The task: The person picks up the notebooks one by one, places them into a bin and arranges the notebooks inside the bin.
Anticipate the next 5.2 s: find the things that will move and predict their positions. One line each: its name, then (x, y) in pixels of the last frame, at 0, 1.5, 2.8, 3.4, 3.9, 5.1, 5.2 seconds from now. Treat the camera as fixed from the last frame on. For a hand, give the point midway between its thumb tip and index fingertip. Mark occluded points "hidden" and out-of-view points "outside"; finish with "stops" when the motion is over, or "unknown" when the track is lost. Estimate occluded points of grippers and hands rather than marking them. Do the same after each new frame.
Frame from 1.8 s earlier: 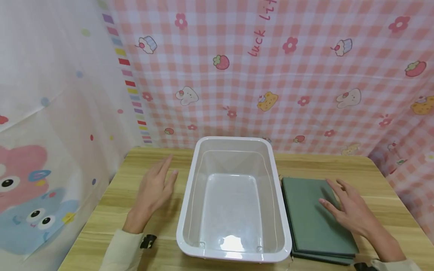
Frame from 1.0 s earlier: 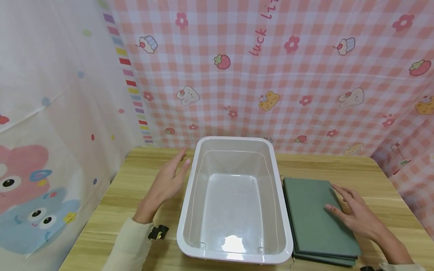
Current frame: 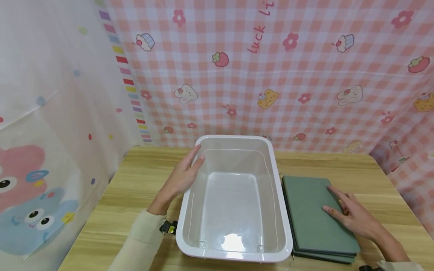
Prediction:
green notebook: (319, 212) (324, 212) (328, 212) (330, 210) (330, 209) (330, 204) (331, 202)
right hand: (320, 192) (328, 193) (328, 192) (331, 186) (331, 184) (333, 175) (335, 173)

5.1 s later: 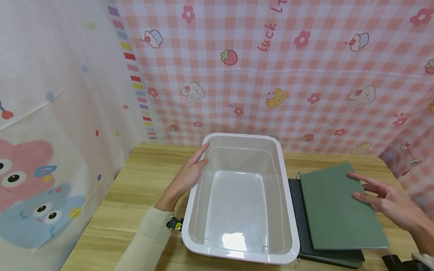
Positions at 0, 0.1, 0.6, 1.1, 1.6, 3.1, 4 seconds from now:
green notebook: (338, 207) (340, 205) (346, 191) (346, 176) (341, 168) (302, 158) (274, 160)
right hand: (342, 178) (344, 176) (356, 160) (357, 146) (353, 138) (310, 128) (280, 128)

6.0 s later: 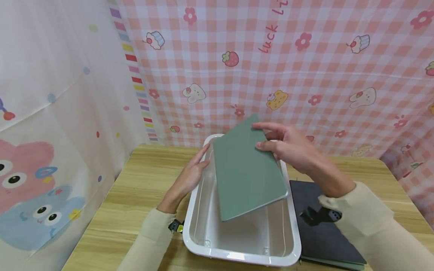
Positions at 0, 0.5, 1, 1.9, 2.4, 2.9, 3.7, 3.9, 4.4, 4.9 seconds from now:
green notebook: (245, 168) (242, 170) (239, 173) (231, 181) (228, 185) (226, 188) (224, 194) (223, 195) (223, 199) (222, 203)
right hand: (251, 135) (247, 138) (244, 143) (237, 156) (234, 161) (231, 165) (228, 172) (226, 173) (226, 178) (225, 182)

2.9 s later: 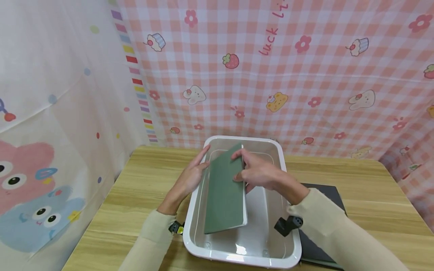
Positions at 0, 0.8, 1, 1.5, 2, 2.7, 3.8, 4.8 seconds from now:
green notebook: (226, 190) (224, 195) (223, 197) (223, 200) (222, 205) (222, 205) (223, 205) (225, 206)
right hand: (231, 167) (228, 173) (227, 174) (226, 179) (225, 183) (225, 183) (226, 179) (229, 179)

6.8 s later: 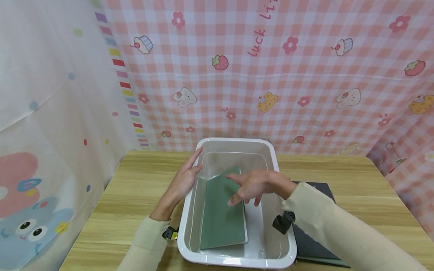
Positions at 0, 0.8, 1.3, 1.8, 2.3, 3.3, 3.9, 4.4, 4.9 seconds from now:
right hand: (225, 186) (226, 185) (229, 178) (238, 176) (245, 185) (293, 191) (309, 191) (317, 188) (318, 188)

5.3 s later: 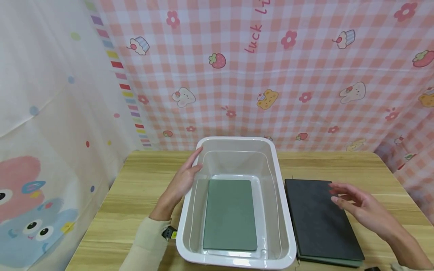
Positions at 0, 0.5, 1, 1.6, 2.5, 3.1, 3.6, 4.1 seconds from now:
right hand: (325, 187) (328, 190) (332, 193) (327, 194) (325, 195) (325, 195) (328, 195) (332, 194)

